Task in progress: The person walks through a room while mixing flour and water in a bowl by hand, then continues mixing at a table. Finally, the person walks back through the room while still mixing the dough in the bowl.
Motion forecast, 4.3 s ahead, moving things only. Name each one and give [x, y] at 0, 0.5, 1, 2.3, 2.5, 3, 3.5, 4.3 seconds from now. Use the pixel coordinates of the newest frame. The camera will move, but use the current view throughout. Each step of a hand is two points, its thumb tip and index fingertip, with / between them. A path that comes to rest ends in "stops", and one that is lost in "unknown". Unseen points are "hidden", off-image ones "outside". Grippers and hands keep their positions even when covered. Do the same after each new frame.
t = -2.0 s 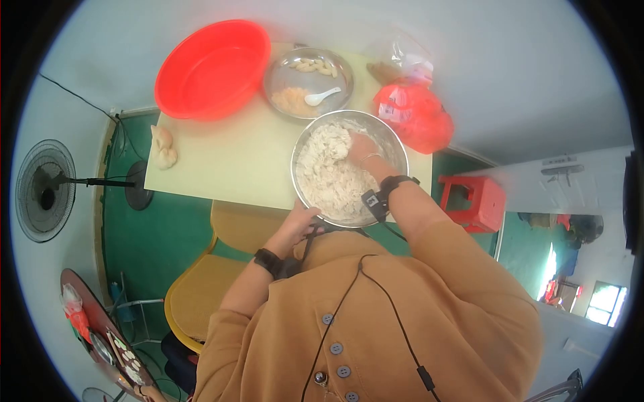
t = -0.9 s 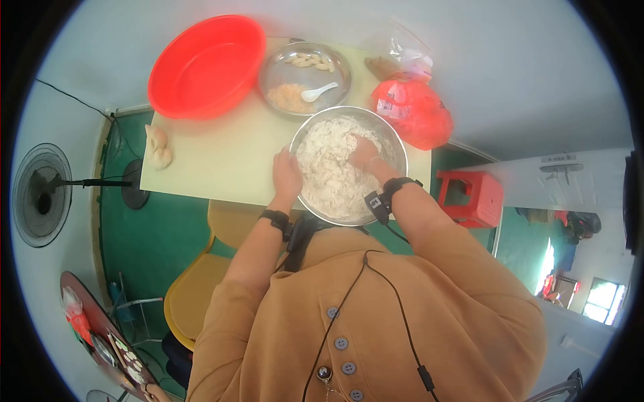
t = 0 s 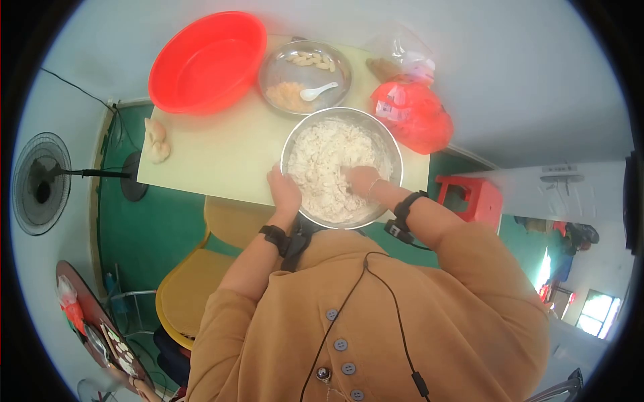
left hand: [287, 176]/[281, 162] [287, 181]/[280, 168] [293, 189]/[281, 180] [294, 174]/[288, 171] [294, 177]/[286, 173] [301, 190]/[292, 189] stops
right hand: [347, 177]/[347, 173] [352, 172]/[348, 167] [362, 145]/[353, 135] [355, 150]/[353, 134] [368, 164]/[369, 148] [357, 185]/[358, 183] [339, 150]/[339, 143] [365, 163]/[353, 154]

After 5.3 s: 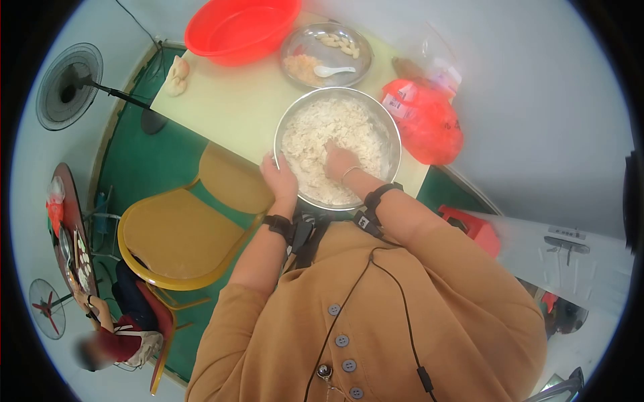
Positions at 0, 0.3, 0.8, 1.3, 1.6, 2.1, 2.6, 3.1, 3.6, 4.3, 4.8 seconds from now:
right hand: [330, 161]/[332, 148] [334, 167]/[332, 160] [354, 126]/[360, 119] [332, 137]/[333, 127] [328, 141]/[325, 135] [335, 154]/[337, 149] [339, 150]/[341, 146] [354, 144]/[353, 131] [351, 140]/[354, 129] [346, 190]/[337, 171] [359, 150]/[353, 130]

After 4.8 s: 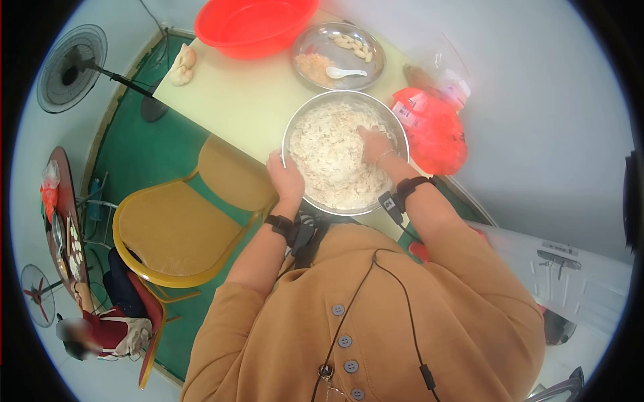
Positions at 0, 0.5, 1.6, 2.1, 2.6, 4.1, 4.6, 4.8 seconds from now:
left hand: [288, 157]/[282, 151] [289, 153]/[284, 145] [297, 123]/[297, 112] stops
right hand: [364, 156]/[360, 135] [349, 171]/[354, 142] [347, 175]/[349, 155] [354, 123]/[351, 116] [370, 172]/[380, 172] [353, 172]/[366, 147] [343, 175]/[345, 148] [348, 164]/[351, 137]

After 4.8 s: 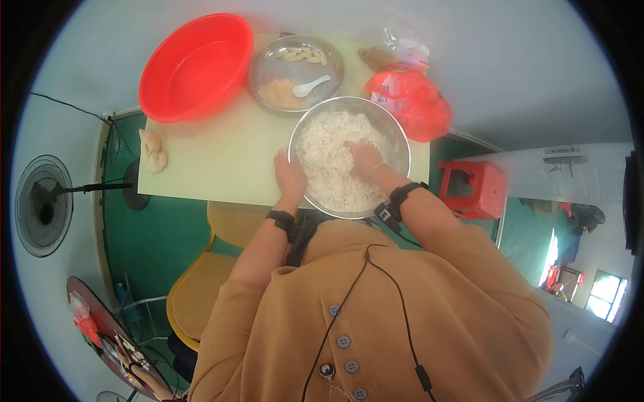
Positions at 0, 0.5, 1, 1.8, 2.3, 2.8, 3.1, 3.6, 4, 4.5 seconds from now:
right hand: [355, 171]/[346, 146] [376, 183]/[366, 163] [374, 156]/[376, 145] [349, 123]/[351, 115] [305, 156]/[310, 146] [362, 180]/[358, 167] [360, 156]/[350, 144] [349, 157]/[342, 143] [361, 141]/[361, 131] [303, 152]/[309, 148]

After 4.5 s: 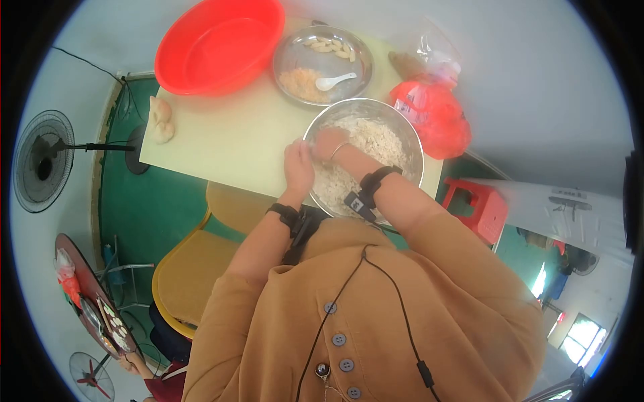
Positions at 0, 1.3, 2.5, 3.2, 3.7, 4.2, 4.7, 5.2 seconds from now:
right hand: [316, 148]/[322, 145] [333, 157]/[325, 148] [332, 156]/[324, 144] [348, 201]/[333, 196] [348, 155]/[344, 150] [351, 155]/[351, 137] [322, 158]/[320, 148] [362, 191]/[350, 183]

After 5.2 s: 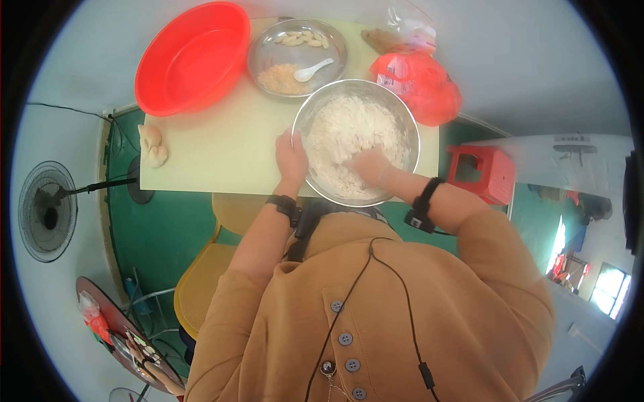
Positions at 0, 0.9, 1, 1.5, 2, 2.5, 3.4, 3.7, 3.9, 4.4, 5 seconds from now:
right hand: [362, 172]/[348, 167] [365, 165]/[346, 141] [380, 169]/[359, 148] [373, 161]/[359, 146] [337, 157]/[345, 135] [361, 131]/[364, 114] [367, 151]/[364, 124] [362, 150]/[368, 118] [366, 150]/[363, 119] [367, 156]/[382, 149] [368, 125]/[377, 115]

